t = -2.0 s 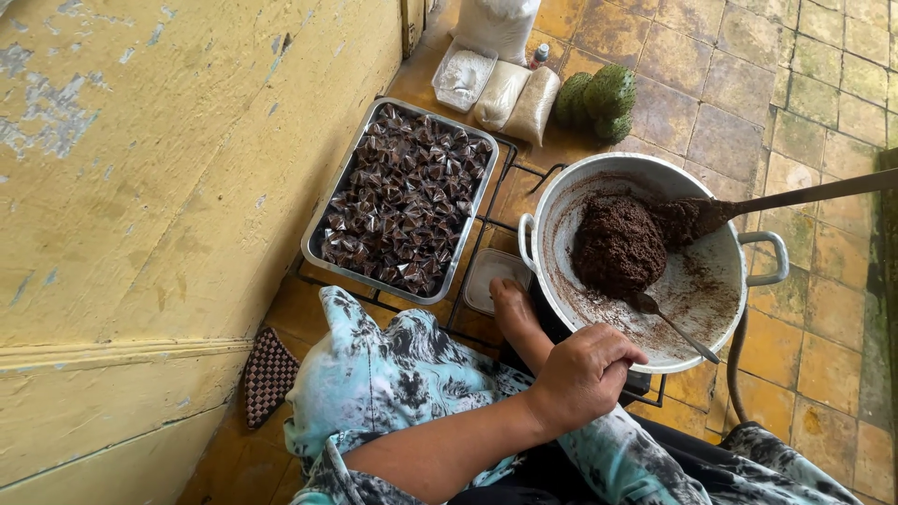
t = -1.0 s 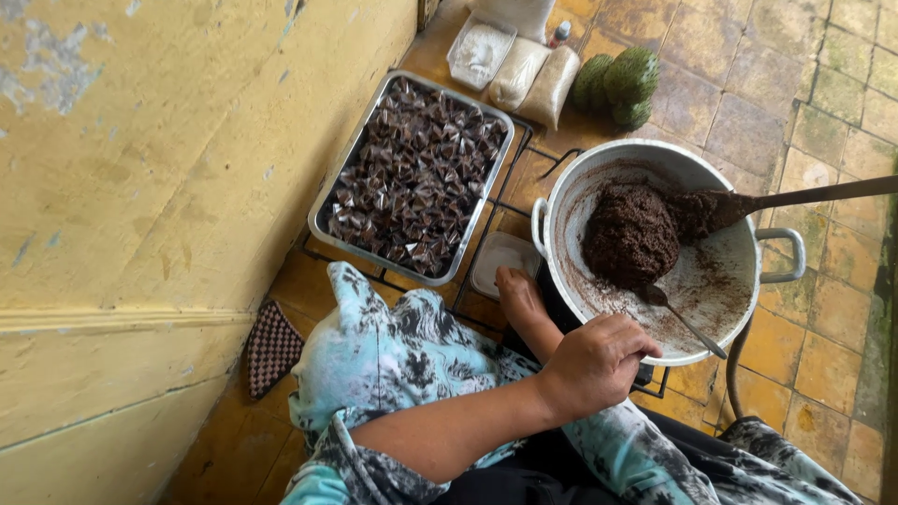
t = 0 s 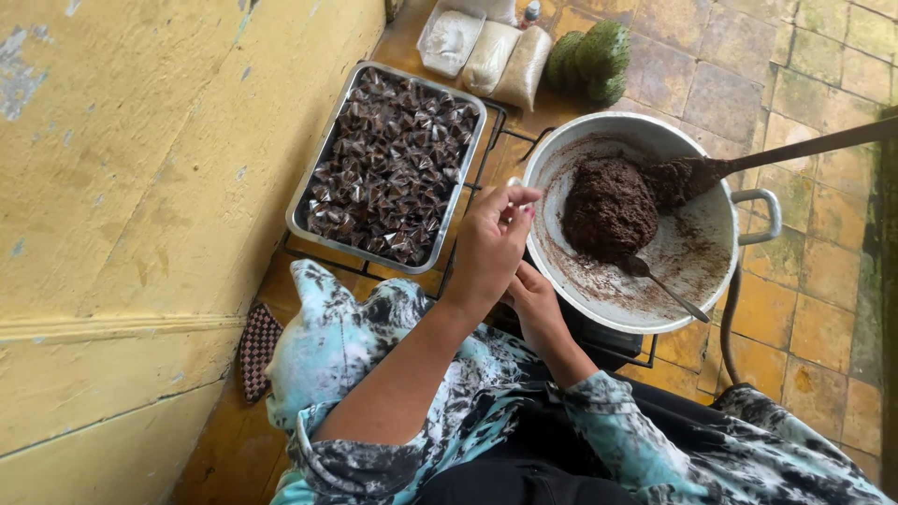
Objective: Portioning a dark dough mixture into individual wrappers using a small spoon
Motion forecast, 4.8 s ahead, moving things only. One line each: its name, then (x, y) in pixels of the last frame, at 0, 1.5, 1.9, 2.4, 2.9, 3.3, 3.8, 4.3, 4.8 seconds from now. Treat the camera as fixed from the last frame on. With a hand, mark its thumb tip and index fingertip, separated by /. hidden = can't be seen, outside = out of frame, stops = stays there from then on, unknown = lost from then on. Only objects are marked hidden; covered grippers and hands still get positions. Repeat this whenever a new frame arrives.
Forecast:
small metal spoon: (664, 288) (641, 264) (611, 249) (613, 259) (652, 273) (708, 264) (675, 262) (660, 264) (688, 270)
clear plastic wrapper: (516, 194) (617, 190) (621, 188) (622, 192) (609, 207) (612, 224) (604, 233) (605, 230) (620, 231)
left hand: (529, 217)/(539, 200) (604, 201)/(612, 174) (608, 202)/(619, 171) (612, 208)/(625, 175) (594, 226)/(613, 194) (599, 244)/(612, 206) (606, 243)/(599, 204) stops
right hand: (502, 269)/(492, 265) (636, 288)/(638, 277) (605, 276)/(604, 268) (620, 282)/(618, 276) (686, 289)/(673, 281) (751, 308)/(737, 292) (681, 318)/(688, 299) (665, 323)/(672, 303) (708, 323)/(713, 303)

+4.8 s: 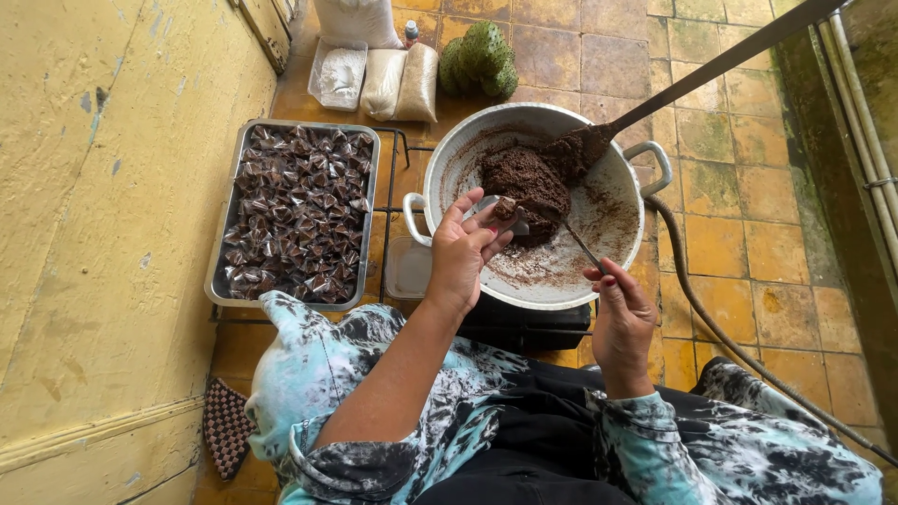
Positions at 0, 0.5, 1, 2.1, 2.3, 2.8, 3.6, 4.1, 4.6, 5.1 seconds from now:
small metal spoon: (574, 236) (568, 241) (574, 265) (549, 252) stops
clear plastic wrapper: (502, 216) (515, 229) (527, 240) (549, 276) (559, 279) (558, 271) (565, 278) (583, 294) (587, 305) (579, 285)
small portion of dark dough: (505, 209) (518, 223) (530, 237) (555, 276) (568, 278) (560, 267) (564, 275) (583, 294) (587, 305) (578, 281)
left hand: (491, 233)/(478, 194) (502, 246)/(495, 201) (510, 255)/(503, 214) (534, 275)/(543, 262) (556, 290)/(563, 260) (565, 280)/(568, 258) (564, 276)/(565, 262) (580, 291)/(586, 277) (586, 307)/(592, 289) (576, 283)/(574, 266)
right hand: (607, 280)/(609, 260) (602, 281)/(603, 261) (578, 290)/(585, 280) (574, 286)/(563, 262) (584, 288)/(573, 263) (578, 295)/(586, 287) (588, 288)/(591, 283) (600, 296)/(590, 258) (611, 303)/(570, 261) (588, 288)/(589, 280)

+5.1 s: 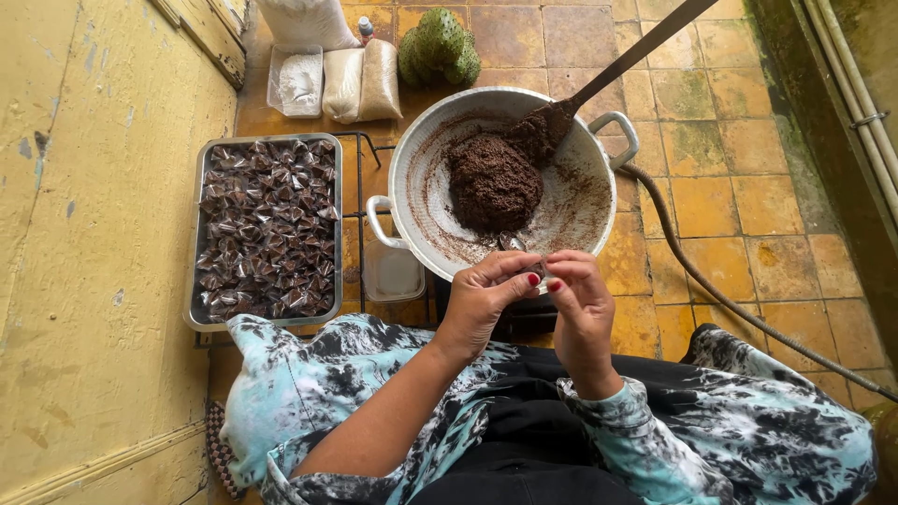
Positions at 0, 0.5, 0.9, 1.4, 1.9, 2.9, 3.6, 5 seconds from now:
clear plastic wrapper: (542, 276) (532, 289) (540, 289) (530, 270) (532, 272) (530, 268) (538, 271) (527, 265)
left hand: (537, 275)/(536, 257) (528, 272)/(533, 263) (532, 276)/(535, 271) (520, 262)/(522, 250) (527, 268)/(529, 256) (514, 254)/(523, 251) (532, 267)/(531, 257) (522, 263)/(520, 248)
right hand: (550, 278)/(551, 270) (547, 277)/(541, 275) (553, 271)/(548, 277) (537, 281)/(537, 257) (544, 275)/(547, 262) (549, 265)/(542, 259) (548, 269)/(546, 267) (541, 268)/(532, 254)

